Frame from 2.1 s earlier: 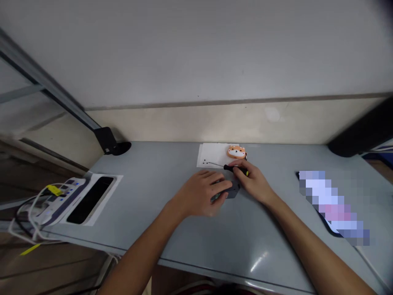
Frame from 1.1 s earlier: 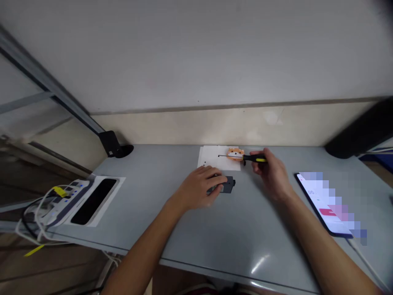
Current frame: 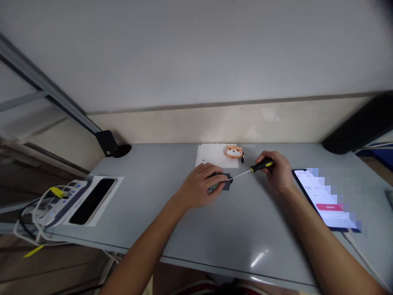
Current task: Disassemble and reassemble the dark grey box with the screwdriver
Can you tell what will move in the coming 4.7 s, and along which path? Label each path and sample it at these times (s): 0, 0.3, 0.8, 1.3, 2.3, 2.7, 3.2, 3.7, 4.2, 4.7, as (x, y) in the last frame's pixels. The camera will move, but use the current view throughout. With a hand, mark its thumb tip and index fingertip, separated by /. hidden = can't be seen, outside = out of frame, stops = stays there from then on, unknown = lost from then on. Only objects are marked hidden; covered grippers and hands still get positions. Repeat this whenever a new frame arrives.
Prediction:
black and yellow screwdriver: (255, 168) (258, 166) (256, 161) (252, 160) (227, 166) (227, 163) (235, 165) (234, 166) (234, 165) (237, 159)
left hand: (221, 181)/(227, 182) (220, 181)/(226, 183) (206, 182)/(210, 174) (210, 175)/(211, 171) (209, 183)/(212, 175) (208, 167)/(205, 179) (197, 157)/(203, 165) (204, 164)/(205, 166) (203, 166)/(205, 167) (204, 168)/(202, 167)
right hand: (260, 155)/(259, 161) (266, 152)/(264, 159) (266, 150)/(263, 156) (263, 150)/(257, 156) (227, 164)/(222, 164) (228, 162)/(223, 160) (242, 154)/(235, 163) (241, 154)/(234, 163) (243, 154)/(234, 162) (246, 152)/(238, 157)

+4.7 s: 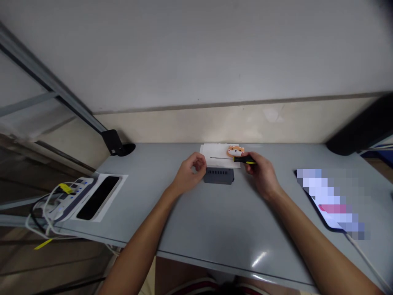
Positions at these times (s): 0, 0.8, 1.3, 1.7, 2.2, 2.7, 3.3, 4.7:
black and yellow screwdriver: (239, 159) (227, 165) (227, 165) (227, 165) (225, 166) (242, 159) (251, 166) (254, 165)
left hand: (206, 167)/(204, 166) (205, 169)/(207, 169) (206, 168)/(208, 171) (206, 169)/(207, 172) (196, 169)/(197, 172) (214, 174)/(215, 171) (216, 174)/(219, 171) (220, 175)/(222, 173)
right hand: (248, 151)/(240, 157) (229, 161)/(224, 163) (228, 161)/(224, 164) (229, 160)/(224, 164) (227, 163)/(222, 165) (249, 151)/(242, 157) (260, 156)/(255, 162) (263, 155)/(258, 160)

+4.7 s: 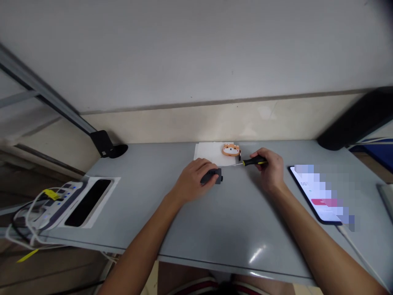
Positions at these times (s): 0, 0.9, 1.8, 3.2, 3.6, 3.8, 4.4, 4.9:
black and yellow screwdriver: (249, 162) (250, 162) (256, 148) (270, 154) (251, 185) (240, 185) (243, 185) (245, 179)
dark grey box: (209, 175) (210, 176) (212, 176) (217, 174) (220, 180) stops
left hand: (215, 173)/(218, 171) (216, 173)/(218, 173) (215, 184)/(214, 172) (211, 170)/(212, 166) (210, 168)/(216, 170) stops
right hand: (258, 152)/(253, 158) (261, 151)/(254, 157) (268, 140)/(266, 148) (287, 140)/(276, 150) (254, 162)/(251, 180) (241, 169)/(241, 184) (245, 163)/(243, 179) (251, 159)/(246, 172)

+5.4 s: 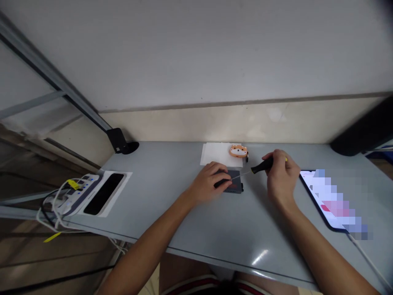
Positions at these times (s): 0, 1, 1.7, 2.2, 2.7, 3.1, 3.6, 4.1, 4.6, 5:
black and yellow screwdriver: (260, 167) (260, 167) (259, 173) (254, 173) (246, 173) (245, 174) (245, 182) (245, 185) (257, 166) (248, 163)
dark grey box: (228, 181) (227, 181) (228, 182) (217, 190) stops
left hand: (231, 181)/(230, 182) (212, 156)/(212, 157) (226, 183)/(224, 174) (213, 179)/(230, 169) (215, 172)/(229, 174) (219, 172)/(228, 176) (219, 172)/(228, 176) (219, 172)/(228, 176) (227, 173)/(229, 167) (220, 165)/(222, 167)
right hand: (273, 152)/(264, 161) (272, 153)/(263, 163) (270, 158)/(261, 169) (265, 158)/(256, 168) (256, 161)/(249, 170) (254, 161)/(248, 171) (253, 165)/(248, 177) (249, 166)/(246, 180) (272, 152)/(262, 161) (262, 151)/(253, 160)

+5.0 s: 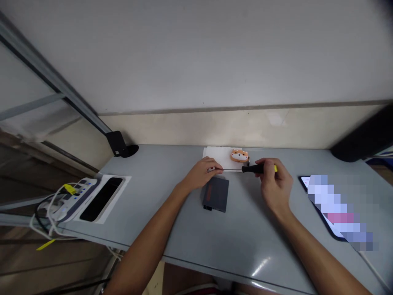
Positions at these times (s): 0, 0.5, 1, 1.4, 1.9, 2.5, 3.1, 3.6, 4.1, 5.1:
black and yellow screwdriver: (251, 169) (256, 166) (263, 173) (263, 196) (266, 190) (240, 197) (260, 180) (255, 179) (251, 182) (250, 184)
dark grey box: (216, 194) (216, 194) (215, 194) (233, 187) (235, 195) (231, 192) (224, 190) stops
left hand: (221, 170)/(223, 172) (214, 159)/(215, 160) (214, 188)/(222, 176) (232, 190)/(228, 177) (229, 211)/(229, 188) (233, 208)/(230, 189) (218, 207)/(229, 183) (227, 198)/(235, 183) (229, 203)/(239, 184) (223, 203)/(236, 183)
right hand: (265, 157)/(255, 166) (269, 155)/(259, 164) (280, 157)/(269, 168) (269, 175)/(268, 193) (271, 169)/(270, 187) (240, 189)/(238, 202) (270, 163)/(264, 177) (260, 166)/(256, 178) (258, 169)/(255, 182) (256, 170)/(255, 185)

